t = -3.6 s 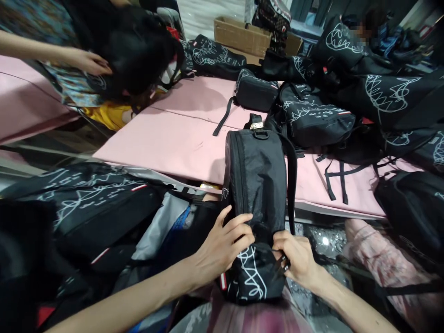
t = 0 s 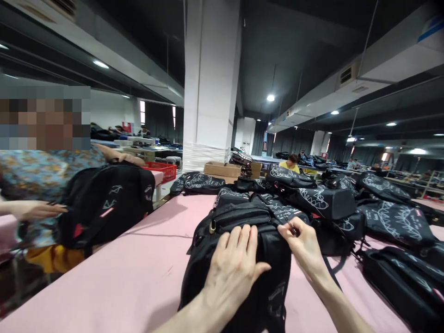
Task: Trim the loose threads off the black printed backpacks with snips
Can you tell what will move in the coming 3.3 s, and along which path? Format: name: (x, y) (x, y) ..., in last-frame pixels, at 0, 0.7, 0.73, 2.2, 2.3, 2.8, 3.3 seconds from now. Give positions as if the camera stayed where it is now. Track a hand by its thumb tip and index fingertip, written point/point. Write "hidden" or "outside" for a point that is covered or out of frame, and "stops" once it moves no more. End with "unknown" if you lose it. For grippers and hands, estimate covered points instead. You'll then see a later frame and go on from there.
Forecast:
black printed backpack: (239, 273) (223, 292) (221, 294) (231, 305) (231, 298) (248, 291) (244, 287)
thread snips: (293, 229) (271, 202) (273, 203) (272, 217) (272, 217) (274, 213) (277, 215)
left hand: (265, 256)/(258, 230) (232, 288)/(234, 234) (231, 294)/(233, 232) (230, 217)/(222, 227) (226, 214)/(224, 219) (256, 276)/(242, 298) (242, 233)/(244, 227)
right hand: (280, 223)/(288, 234) (254, 208)/(256, 217) (255, 209)/(258, 220) (262, 229)/(274, 234) (262, 228)/(275, 233) (263, 221)/(273, 227) (266, 219)/(273, 228)

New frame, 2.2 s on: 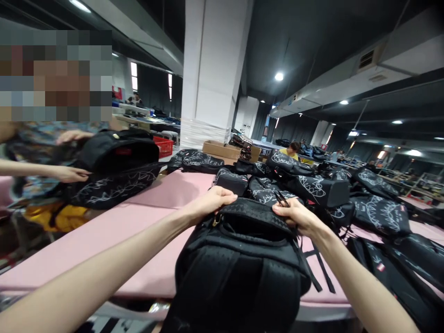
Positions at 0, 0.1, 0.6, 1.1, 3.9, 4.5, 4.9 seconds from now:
black printed backpack: (241, 273) (242, 267) (258, 262) (253, 259) (260, 256) (253, 281) (269, 317)
thread snips: (282, 200) (282, 200) (283, 197) (287, 199) (320, 212) (314, 250) (370, 266)
left hand: (241, 196)/(232, 205) (239, 193)/(234, 198) (268, 251)/(252, 268) (252, 213)/(252, 207) (241, 220)/(244, 228) (242, 247)/(243, 245) (245, 255)/(259, 245)
right hand: (272, 211)/(283, 216) (272, 209)/(283, 215) (272, 203)/(280, 209) (276, 201)/(281, 210) (306, 202)/(299, 215) (293, 247)/(302, 254) (334, 263)/(330, 267)

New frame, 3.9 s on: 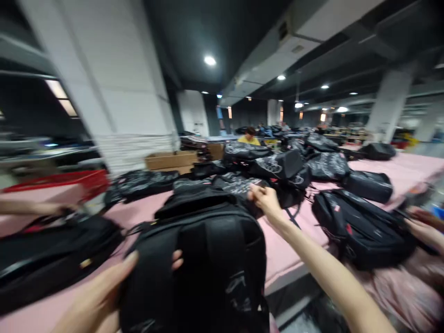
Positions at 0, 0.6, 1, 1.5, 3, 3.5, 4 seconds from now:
black printed backpack: (196, 273) (183, 312) outside outside outside outside (216, 282)
thread snips: (261, 190) (252, 235) (283, 235) (244, 283) (255, 271) (256, 248) hidden
left hand: (148, 249)/(170, 250) (148, 287)/(169, 273) outside/(147, 285) (188, 299)/(203, 305) (181, 309)/(201, 315) (180, 266)/(181, 263) (234, 215)/(237, 214)
right hand: (243, 186)/(243, 201) (226, 246)/(245, 243) (250, 251)/(259, 250) (230, 284)/(231, 286) (241, 279)/(244, 285) (244, 257)/(244, 263) unknown

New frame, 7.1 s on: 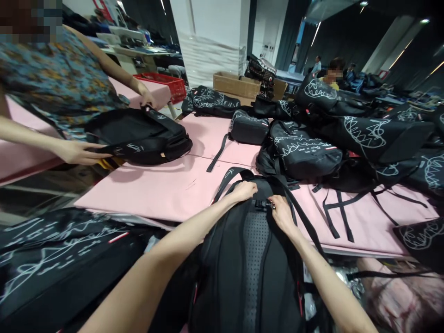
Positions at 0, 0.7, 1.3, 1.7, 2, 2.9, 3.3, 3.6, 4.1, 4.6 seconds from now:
black printed backpack: (254, 254) (254, 258) (254, 256) (254, 255) (254, 254) (253, 252) (254, 253) (254, 250) (254, 257) (258, 279)
thread snips: (269, 205) (272, 240) (270, 237) (268, 235) (283, 211) (270, 202) (268, 201) (271, 201) hidden hidden
left hand: (256, 192)/(255, 196) (252, 209)/(249, 209) (260, 211)/(261, 209) (261, 210)/(260, 213) (258, 211)/(256, 214) (255, 210)/(253, 214) (255, 209)/(255, 213) (255, 201)/(254, 211) (248, 226)/(245, 232) (253, 292)/(263, 287)
right hand: (274, 206)/(267, 203) (280, 231)/(266, 227) (278, 228)/(266, 226) (277, 226)/(267, 227) (286, 211)/(274, 204) (266, 208)/(265, 207) (264, 208)/(263, 209) (267, 206)/(266, 208) (275, 220)/(272, 217) (288, 261)/(281, 254)

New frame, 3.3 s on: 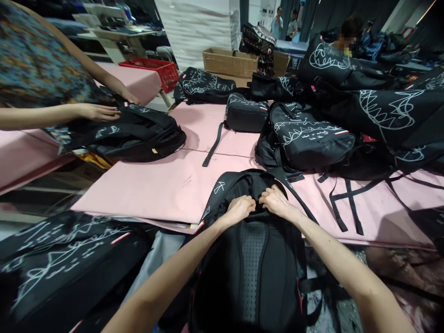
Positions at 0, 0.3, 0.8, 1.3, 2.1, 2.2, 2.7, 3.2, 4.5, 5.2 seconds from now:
black printed backpack: (253, 254) (252, 253) (250, 265) (249, 303) (251, 316) (253, 306) (253, 293) (250, 292) (256, 235) (258, 234)
thread snips: (267, 197) (270, 197) hidden hidden hidden hidden hidden hidden (335, 300) (326, 329)
left hand: (253, 207)/(253, 211) (250, 201)/(250, 211) (242, 231)/(240, 237) (241, 326)/(254, 319) (256, 289)/(259, 283) (255, 270)/(260, 256) (249, 244)/(245, 247) (242, 240)/(239, 242) (219, 303)/(221, 284) (228, 306)/(225, 274)
right hand: (262, 205)/(261, 205) (266, 203)/(265, 205) (273, 222)/(271, 218) (285, 278)/(278, 269) (287, 254)/(284, 242) (282, 246)/(280, 237) (271, 245)/(270, 239) (262, 246)/(262, 243) (320, 289)/(316, 287) (320, 320)/(315, 315)

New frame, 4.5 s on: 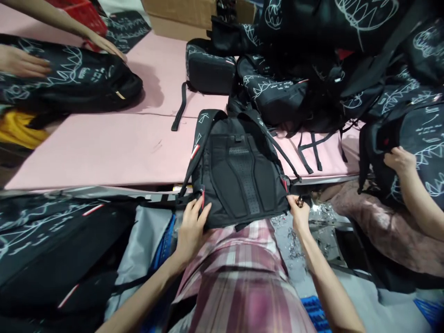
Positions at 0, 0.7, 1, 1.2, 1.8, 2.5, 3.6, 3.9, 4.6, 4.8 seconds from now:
black printed backpack: (237, 171) (239, 172) (243, 173) (241, 173) (243, 175) (247, 177) (245, 177) stops
thread snips: (300, 202) (294, 220) (241, 242) (236, 240) (316, 206) (294, 214) (289, 216) (288, 216) (292, 225) (292, 224)
left hand: (213, 223)/(211, 206) (222, 227)/(215, 204) (225, 225)/(220, 205) (224, 228)/(219, 206) (228, 214)/(232, 210) (282, 198)/(279, 202) (278, 212)/(280, 213) (278, 214)/(277, 214) (278, 212)/(276, 215) (280, 203)/(278, 207)
right hand: (289, 197)/(288, 200) (290, 215)/(287, 216) (244, 238)/(238, 235) (240, 236)/(235, 234) (304, 201)/(300, 209) (293, 218)/(295, 212) (286, 217)/(286, 215) (284, 218)/(284, 216) (285, 221)/(282, 221) (288, 220)/(284, 221)

